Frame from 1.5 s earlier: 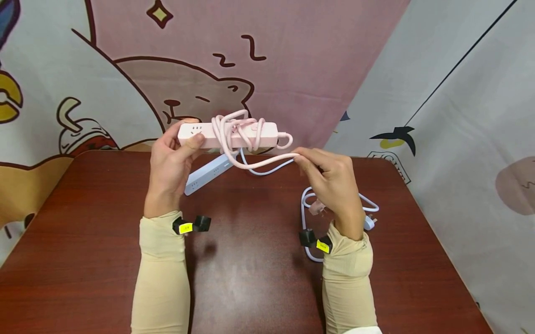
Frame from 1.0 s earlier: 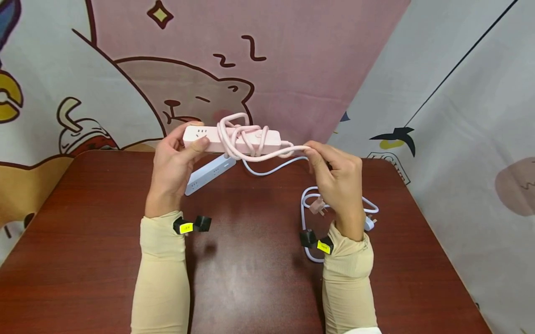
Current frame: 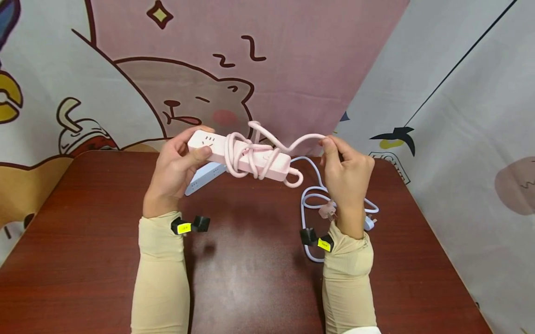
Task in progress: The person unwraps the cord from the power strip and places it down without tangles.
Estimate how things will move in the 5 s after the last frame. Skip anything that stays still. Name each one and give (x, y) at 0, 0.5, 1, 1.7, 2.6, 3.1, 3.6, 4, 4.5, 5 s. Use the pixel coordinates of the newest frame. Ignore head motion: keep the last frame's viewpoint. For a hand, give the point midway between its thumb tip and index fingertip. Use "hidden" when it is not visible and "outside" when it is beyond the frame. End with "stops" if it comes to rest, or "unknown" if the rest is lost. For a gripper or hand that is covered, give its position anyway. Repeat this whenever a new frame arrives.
pink power strip with cord: (239, 156) (234, 155) (229, 145) (226, 139) (226, 135) (223, 134) (224, 135) (224, 136) (226, 138) (230, 141)
left hand: (218, 140) (211, 136) (204, 131) (201, 127) (202, 127) (200, 126) (201, 126) (202, 128) (204, 129) (209, 132)
right hand: (329, 139) (338, 141) (330, 148) (320, 151) (285, 176) (275, 175) (271, 182) (273, 181) (286, 164) (300, 150)

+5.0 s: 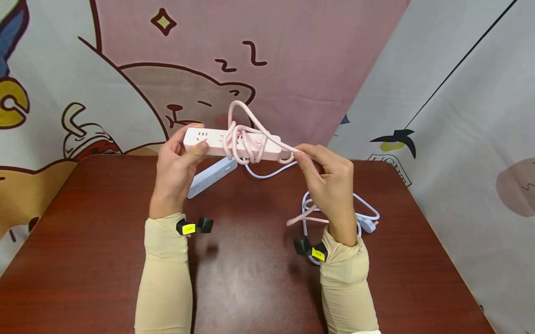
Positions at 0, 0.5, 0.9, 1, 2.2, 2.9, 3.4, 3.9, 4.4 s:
pink power strip with cord: (232, 144) (234, 147) (235, 150) (235, 150) (229, 142) (224, 138) stops
left hand: (212, 135) (214, 136) (214, 136) (214, 136) (206, 132) (201, 129) (201, 128) (202, 129) (205, 131)
right hand: (301, 152) (309, 148) (314, 146) (314, 145) (295, 162) (290, 172) (289, 178) (290, 182) (300, 182)

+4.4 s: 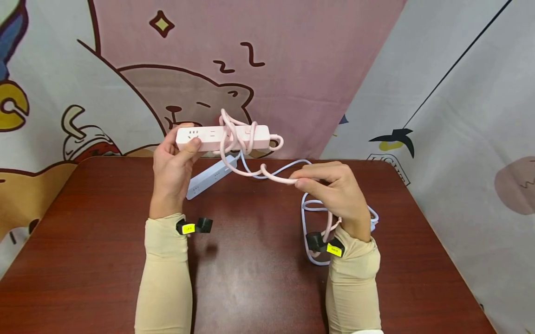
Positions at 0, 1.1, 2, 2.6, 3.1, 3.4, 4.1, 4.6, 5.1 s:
pink power strip with cord: (223, 138) (225, 140) (240, 159) (245, 172) (242, 161) (233, 147) (234, 150) (240, 156) (244, 161)
left hand: (203, 132) (206, 134) (225, 153) (232, 165) (227, 156) (220, 146) (222, 148) (228, 152) (231, 155)
right hand: (298, 181) (330, 160) (338, 149) (349, 139) (359, 132) (340, 143) (328, 137) (288, 143) (291, 150)

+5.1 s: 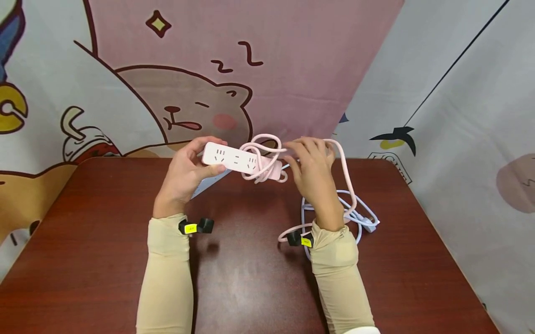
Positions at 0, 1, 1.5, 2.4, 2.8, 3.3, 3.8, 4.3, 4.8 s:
pink power strip with cord: (242, 161) (243, 174) (239, 161) (228, 142) (224, 138) (222, 137) (224, 142) (227, 147) (234, 158)
left hand: (229, 156) (230, 156) (219, 152) (206, 138) (203, 135) (202, 135) (205, 138) (210, 142) (216, 149)
right hand: (290, 150) (297, 147) (301, 147) (291, 157) (286, 162) (282, 167) (283, 166) (297, 153) (310, 142)

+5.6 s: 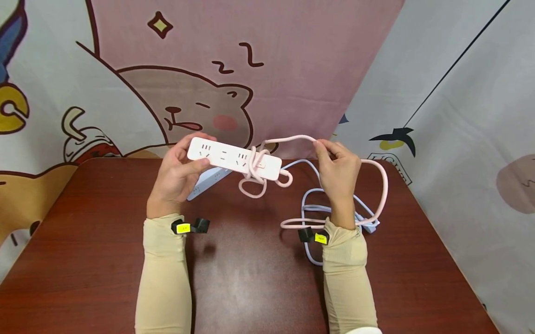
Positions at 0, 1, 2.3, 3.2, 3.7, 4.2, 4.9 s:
pink power strip with cord: (235, 159) (221, 141) (224, 140) (232, 143) (233, 142) (229, 142) (229, 146)
left hand: (214, 149) (201, 136) (204, 137) (213, 140) (215, 139) (211, 140) (209, 139)
right hand: (322, 141) (315, 175) (272, 163) (262, 166) (265, 167) (266, 161) (274, 151)

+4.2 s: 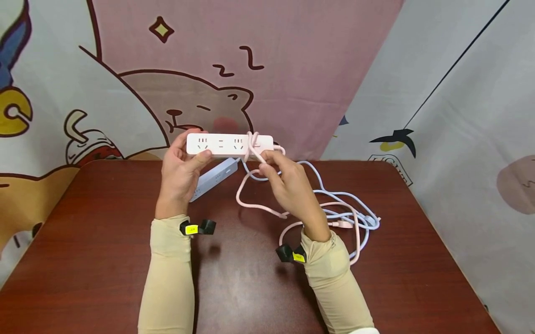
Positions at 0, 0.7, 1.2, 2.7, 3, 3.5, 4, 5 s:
pink power strip with cord: (230, 145) (230, 149) (232, 156) (225, 145) (224, 143) (225, 143) (226, 147) (229, 160)
right hand: (266, 163) (275, 154) (291, 147) (282, 174) (276, 178) (283, 170) (309, 144) (337, 142)

